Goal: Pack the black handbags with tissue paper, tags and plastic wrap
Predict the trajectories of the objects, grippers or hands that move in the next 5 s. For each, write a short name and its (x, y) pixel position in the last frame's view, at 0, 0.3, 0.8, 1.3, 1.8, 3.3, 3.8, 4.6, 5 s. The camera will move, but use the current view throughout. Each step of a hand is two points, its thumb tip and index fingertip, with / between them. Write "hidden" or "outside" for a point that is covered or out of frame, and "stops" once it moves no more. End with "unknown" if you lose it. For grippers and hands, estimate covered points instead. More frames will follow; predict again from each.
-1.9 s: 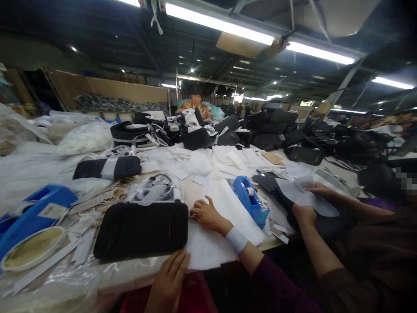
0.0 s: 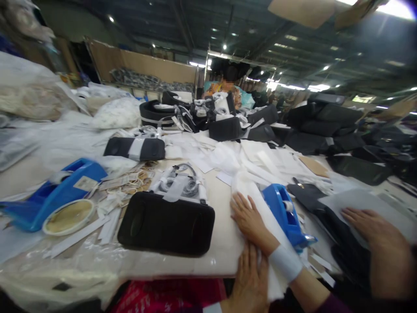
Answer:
black handbag: (167, 223) (167, 223) (167, 223) (171, 219) (171, 215) (168, 213) (168, 210) (171, 211) (174, 214)
left hand: (267, 299)/(265, 253) (239, 295)/(247, 280) (133, 226)/(128, 208) (142, 222)/(136, 205) (143, 222)/(140, 204) (145, 187)/(148, 175) (167, 206)/(170, 191) (153, 202)/(150, 185) (159, 203)/(154, 190)
right hand: (234, 215)/(229, 203) (238, 213)/(232, 204) (198, 229)/(212, 206) (198, 222)/(205, 205) (199, 232)/(213, 209) (215, 198)/(210, 191) (188, 203)/(191, 190) (197, 205)/(214, 186) (204, 205)/(215, 188)

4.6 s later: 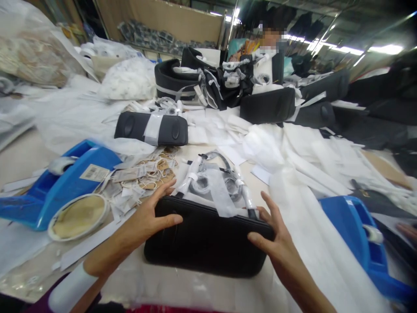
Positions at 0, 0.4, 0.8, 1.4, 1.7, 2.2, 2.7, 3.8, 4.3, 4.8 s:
black handbag: (208, 233) (214, 238) (212, 240) (211, 235) (214, 241) (214, 249) (211, 251) (216, 247) (217, 247) (215, 243)
translucent wrapping strip: (221, 194) (221, 194) (221, 194) (221, 194) (221, 194) (221, 194) (214, 204) (218, 231) (221, 227) (220, 222)
left hand: (182, 214)/(174, 183) (191, 217)/(180, 191) (188, 217)/(179, 194) (190, 211)/(179, 197) (189, 212)/(177, 196) (193, 224)/(216, 209) (193, 225)/(210, 207) (197, 223)/(217, 210) (197, 220)/(214, 205) (213, 217)/(219, 201)
right hand: (248, 230)/(264, 195) (257, 228)/(266, 198) (255, 228)/(263, 198) (245, 215)/(252, 196) (245, 216)/(252, 195) (245, 219)/(261, 196) (219, 216)/(209, 212) (216, 253)/(211, 249) (220, 258)/(215, 258) (212, 259)/(211, 257)

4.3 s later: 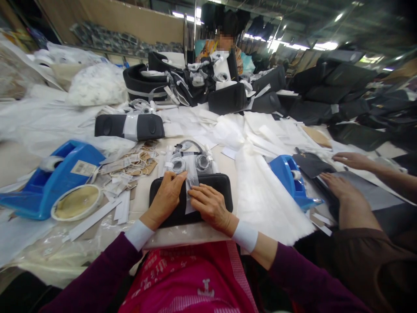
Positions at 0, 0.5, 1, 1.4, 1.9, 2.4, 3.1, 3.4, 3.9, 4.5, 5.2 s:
translucent wrapping strip: (192, 183) (192, 182) (193, 185) (193, 192) (194, 204) (193, 211) (191, 202) (189, 196) (190, 196) (191, 194) (195, 190)
left hand: (177, 187)/(188, 174) (188, 182)/(192, 172) (192, 173)/(197, 166) (189, 186)/(200, 178) (194, 206)/(202, 189) (193, 211)/(202, 193) (190, 214)/(200, 195) (180, 208)/(189, 202) (182, 208)/(190, 206) (187, 210)/(195, 203) (189, 211)/(200, 199)
right hand: (193, 202)/(192, 205) (190, 207)/(190, 208) (193, 206)/(190, 207) (195, 212)/(188, 209) (207, 253)/(193, 243) (201, 250)/(192, 248) (197, 199)/(192, 206) (194, 185)/(190, 190) (193, 183)/(192, 187) (191, 182)/(193, 184) unknown

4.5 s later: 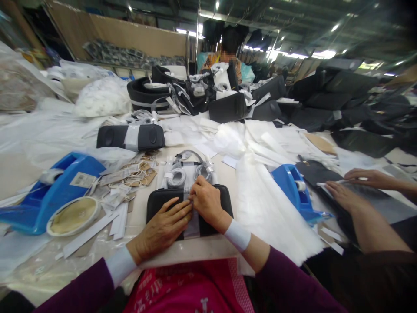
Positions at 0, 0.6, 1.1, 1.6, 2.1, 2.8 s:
translucent wrapping strip: (191, 207) (194, 203) (193, 203) (191, 204) (191, 209) (190, 216)

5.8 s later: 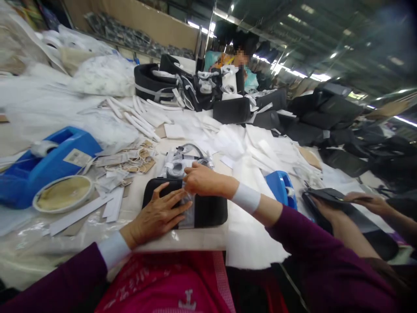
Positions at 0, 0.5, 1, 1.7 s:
left hand: (182, 214)/(194, 206) (183, 214)/(192, 204) (184, 214)/(193, 204) (174, 205)/(185, 194)
right hand: (191, 190)/(194, 193) (182, 185)/(186, 187) (178, 180)/(178, 177) (208, 153)/(215, 143)

